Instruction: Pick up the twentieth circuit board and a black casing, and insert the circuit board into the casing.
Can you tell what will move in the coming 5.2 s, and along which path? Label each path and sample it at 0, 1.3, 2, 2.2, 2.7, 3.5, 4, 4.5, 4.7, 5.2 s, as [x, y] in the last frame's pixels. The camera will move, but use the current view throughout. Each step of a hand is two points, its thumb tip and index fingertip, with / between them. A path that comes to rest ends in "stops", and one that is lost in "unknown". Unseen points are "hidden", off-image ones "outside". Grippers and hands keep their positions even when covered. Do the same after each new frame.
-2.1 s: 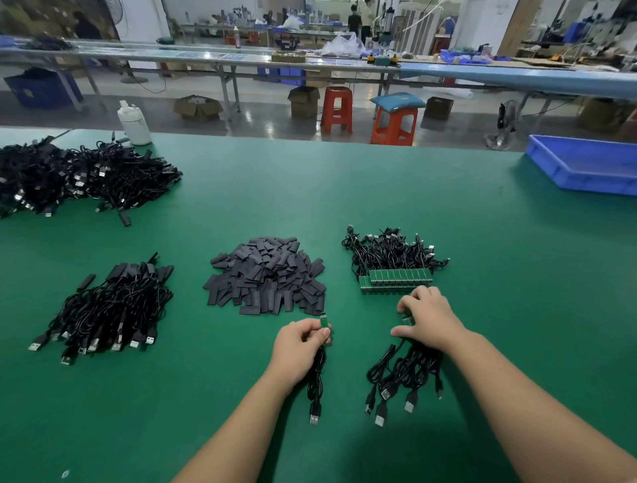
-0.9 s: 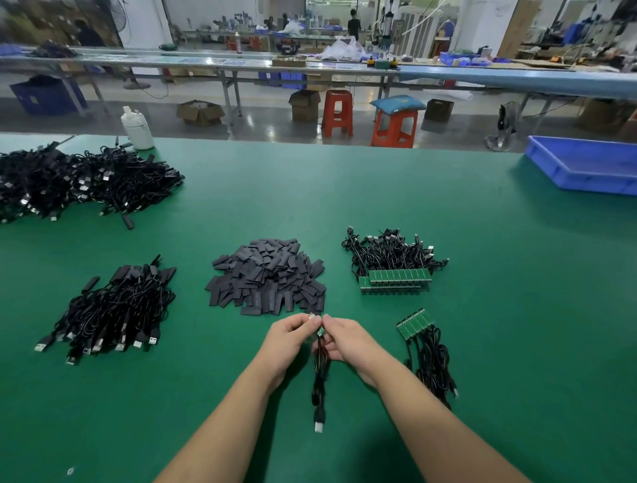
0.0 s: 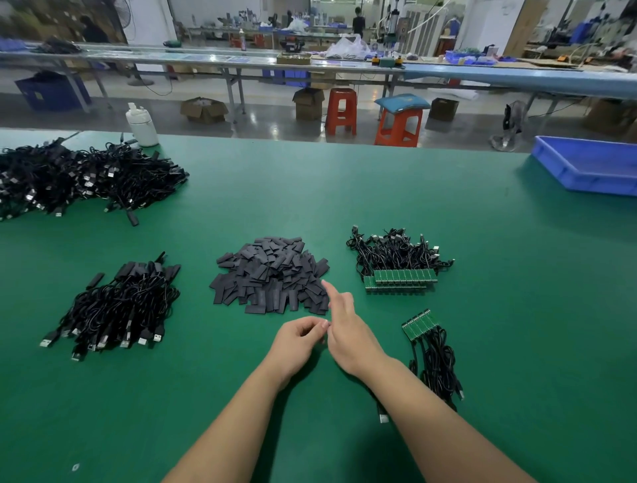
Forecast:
black USB cable with circuit board: hidden [356, 352] [362, 371] [362, 376] stops
black casing: hidden hidden hidden hidden [252, 321] [291, 343] [294, 351] [304, 343] stops
left hand: [326, 322]/[333, 332] [314, 319]/[314, 337] [284, 311]/[286, 313] [255, 305]/[251, 296] [260, 318]/[253, 319] [287, 339]/[295, 332] [292, 353]/[297, 339] [301, 344]/[305, 337] [305, 344]/[308, 333] [306, 345]/[307, 329]
right hand: [328, 322]/[323, 281] [336, 321]/[333, 327] [328, 337]/[323, 339] [325, 341]/[319, 337] stops

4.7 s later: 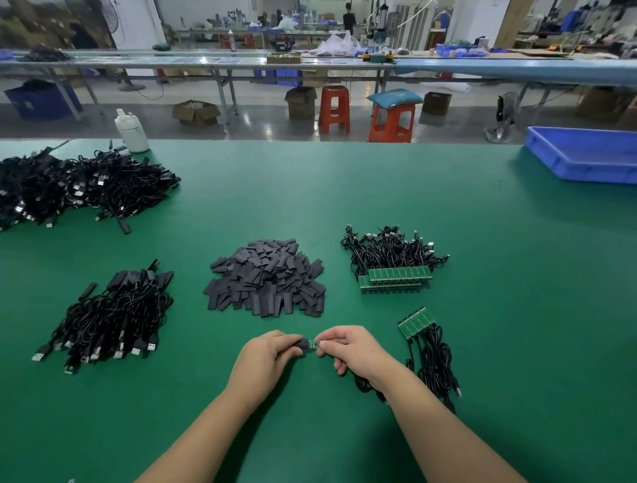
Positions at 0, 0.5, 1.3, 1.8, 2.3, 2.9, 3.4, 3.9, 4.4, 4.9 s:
black casing: [302, 345] [302, 344] [302, 345] [303, 346] [311, 347] [314, 346] stops
left hand: [300, 348]/[303, 336] [301, 348]/[303, 332] [301, 348]/[304, 336] [301, 351]/[305, 338] [314, 348]/[317, 341] [311, 347]/[319, 341] [313, 344]/[320, 338] [311, 352]/[318, 339] [312, 353]/[316, 346] [311, 356]/[317, 347]
right hand: [322, 345]/[316, 342] [322, 347]/[315, 342] [321, 348]/[315, 344] [320, 346]/[314, 343] [320, 348]/[316, 343] [325, 346]/[317, 340] [324, 347]/[315, 341] [323, 347]/[314, 350] [320, 347]/[314, 352] [321, 347]/[316, 357]

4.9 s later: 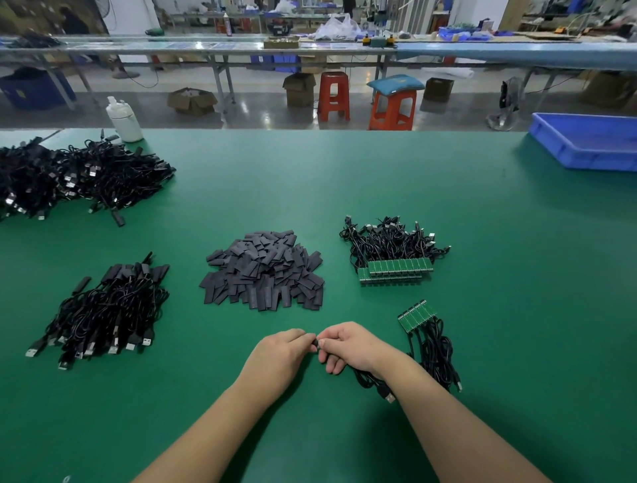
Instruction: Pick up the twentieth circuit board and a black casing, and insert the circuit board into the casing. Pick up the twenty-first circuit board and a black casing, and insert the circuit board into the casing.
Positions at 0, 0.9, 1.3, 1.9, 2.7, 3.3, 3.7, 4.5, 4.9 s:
circuit board strip with black cables: [433, 345] [433, 345] [433, 345] [433, 345] [433, 345] [433, 345] [433, 345] [419, 381] [412, 364]
black USB cable with circuit board: [362, 376] [363, 377] [361, 378] [353, 375] [344, 332] [220, 278] [132, 292] hidden hidden
black casing: [315, 343] [318, 342] [322, 341] [333, 319] [347, 290] [234, 242] [143, 261] hidden hidden
left hand: [309, 350]/[315, 341] [302, 348]/[318, 328] [304, 345]/[317, 332] [296, 345]/[313, 328] [335, 338]/[330, 333] [212, 291]/[215, 288] [128, 309]/[126, 313] [323, 335]/[329, 325] [339, 331]/[338, 323]
right hand: [319, 341]/[314, 352] [331, 344]/[313, 338] [331, 341]/[312, 341] [323, 338]/[315, 331] [344, 308]/[341, 297] [329, 337]/[335, 306] [330, 338]/[335, 308] [366, 304]/[373, 296] [385, 320]/[389, 314]

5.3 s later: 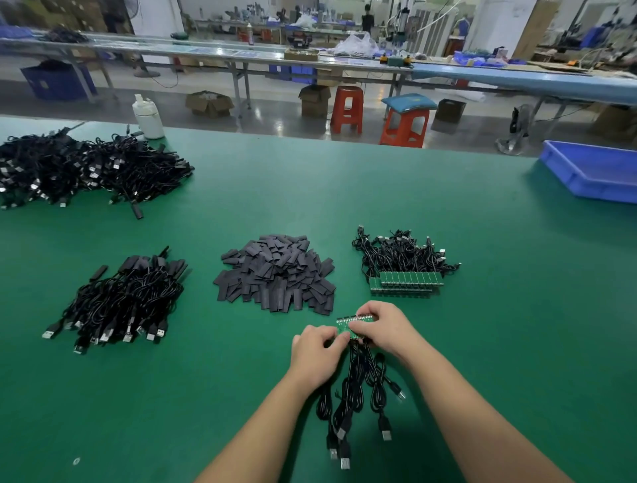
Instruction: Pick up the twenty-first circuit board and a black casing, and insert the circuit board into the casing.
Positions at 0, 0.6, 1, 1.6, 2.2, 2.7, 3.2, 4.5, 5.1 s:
circuit board strip with black cables: [358, 373] [361, 375] [373, 374] [429, 367] [423, 354] stops
black USB cable with circuit board: hidden hidden [324, 390] [322, 388] [331, 379] [354, 368] [353, 375] [357, 380] [360, 383]
black casing: hidden hidden hidden hidden hidden hidden hidden [278, 337] [302, 344]
left hand: [346, 331]/[328, 351] [344, 330]/[343, 347] [338, 328]/[343, 345] [335, 325]/[343, 333] [325, 321]/[333, 330] [326, 321]/[327, 335] [266, 297]/[269, 279] [279, 334]/[280, 321] [298, 343]/[301, 335]
right hand: [349, 324]/[353, 319] [344, 322]/[350, 323] [356, 318]/[359, 318] [386, 320]/[387, 313] [324, 326]/[318, 325] [327, 327]/[322, 338] [322, 345]/[321, 344] [327, 347]/[319, 344] [324, 343]/[319, 349]

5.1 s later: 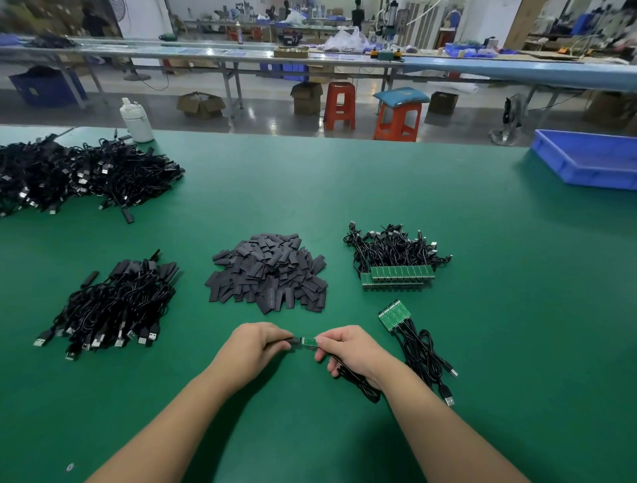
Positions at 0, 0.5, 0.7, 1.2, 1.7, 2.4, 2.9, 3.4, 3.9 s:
black casing: [294, 342] [295, 341] [296, 342] [299, 345] [308, 348] [303, 354] [304, 352] [307, 352] [309, 353]
left hand: [289, 340]/[293, 332] [292, 347]/[296, 335] [294, 347]/[298, 334] [296, 346]/[301, 335] [306, 346]/[314, 337] [304, 353]/[310, 346] [303, 348]/[307, 342] [306, 352]/[312, 345] [311, 351]/[318, 341]
right hand: [316, 340]/[311, 346] [317, 341]/[312, 347] [317, 342]/[312, 348] [318, 343]/[313, 348] [316, 347]/[310, 348] [311, 353]/[311, 364] [313, 350]/[309, 357] stops

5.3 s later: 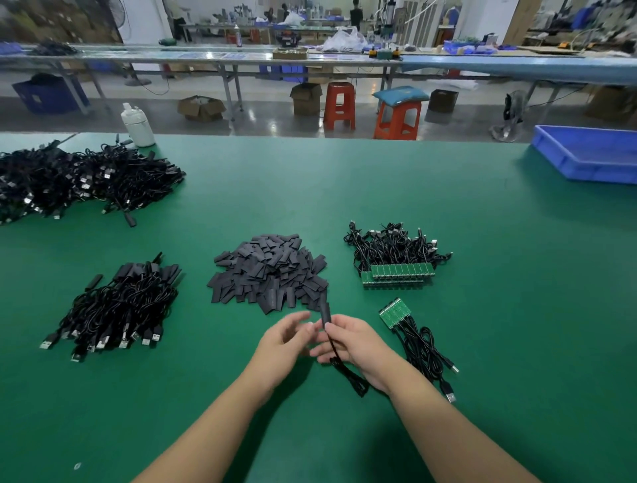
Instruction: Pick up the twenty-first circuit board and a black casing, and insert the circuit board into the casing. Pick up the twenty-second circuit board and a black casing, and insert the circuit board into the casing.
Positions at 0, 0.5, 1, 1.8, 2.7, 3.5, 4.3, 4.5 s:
circuit board strip with black cables: [415, 345] [415, 345] [414, 352] [412, 364] [348, 361] [360, 361] [419, 366] [429, 353]
black USB cable with circuit board: [341, 367] [333, 355] [253, 311] [138, 280] hidden hidden hidden hidden
black casing: [325, 312] [335, 288] hidden hidden hidden hidden hidden hidden
black USB cable with circuit board: hidden hidden hidden hidden hidden [330, 374] [299, 378] [330, 370]
left hand: [312, 328]/[312, 312] [330, 353]/[330, 336] [258, 318]/[260, 312] [138, 286]/[129, 275] [341, 318]/[340, 329] [327, 313]/[334, 324] [296, 317]/[292, 325] [317, 320]/[313, 324]
right hand: [322, 325]/[311, 329] [328, 299]/[319, 302] [369, 300]/[373, 286] [382, 317]/[390, 314] [338, 310]/[340, 312] [353, 302]/[353, 310] [376, 299]/[373, 290] [330, 312]/[321, 321]

